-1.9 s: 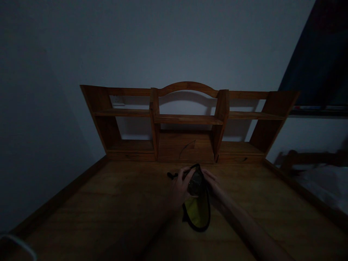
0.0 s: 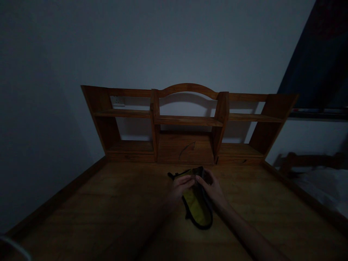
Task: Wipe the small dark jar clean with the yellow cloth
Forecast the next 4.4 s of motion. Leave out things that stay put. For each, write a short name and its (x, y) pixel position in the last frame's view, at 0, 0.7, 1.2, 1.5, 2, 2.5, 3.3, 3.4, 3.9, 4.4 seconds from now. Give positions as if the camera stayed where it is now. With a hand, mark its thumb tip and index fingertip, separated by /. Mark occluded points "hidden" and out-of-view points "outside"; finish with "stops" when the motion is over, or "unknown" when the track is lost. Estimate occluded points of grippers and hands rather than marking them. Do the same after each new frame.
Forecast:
small dark glass jar: (192, 181) (184, 178) (183, 178) (183, 177) (184, 176) (184, 178) (185, 178) (186, 179) hidden hidden
left hand: (195, 181)/(196, 178) (182, 170)/(183, 174) (181, 169)/(184, 172) (182, 169)/(185, 172) (180, 169)/(185, 172) (185, 169)/(187, 173) stops
right hand: (198, 177)/(200, 170) (197, 180)/(194, 172) (191, 188)/(190, 172) (191, 188)/(191, 173) (190, 192)/(185, 180) (186, 195)/(189, 173) (190, 192)/(193, 172) (189, 193)/(192, 172) (187, 198)/(190, 173) (190, 194)/(188, 182)

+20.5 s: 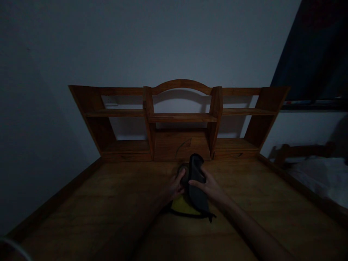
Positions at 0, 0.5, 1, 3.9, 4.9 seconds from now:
right hand: (190, 182)/(192, 166) (185, 189)/(191, 162) (186, 191)/(190, 164) (190, 181)/(191, 167) (199, 169)/(195, 178)

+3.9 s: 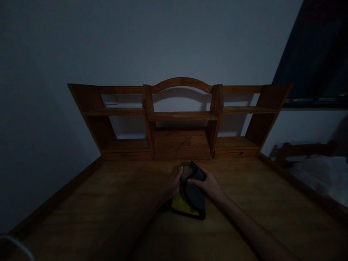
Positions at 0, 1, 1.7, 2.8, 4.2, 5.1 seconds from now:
small dark glass jar: (185, 175) (191, 179) (189, 172) (183, 169) (195, 178) (196, 179)
yellow and grey cloth: (191, 196) (191, 198) (192, 197) (193, 197) (200, 206) (198, 208)
left hand: (183, 167)/(191, 167) (190, 176)/(193, 172) (184, 167)/(189, 166) (179, 164)/(184, 164) (193, 190)/(201, 181) (196, 188)/(196, 167)
right hand: (190, 180)/(191, 165) (199, 168)/(195, 176) (195, 170)/(197, 167) (201, 168)/(196, 162) (197, 174)/(197, 171) (196, 176)/(196, 170)

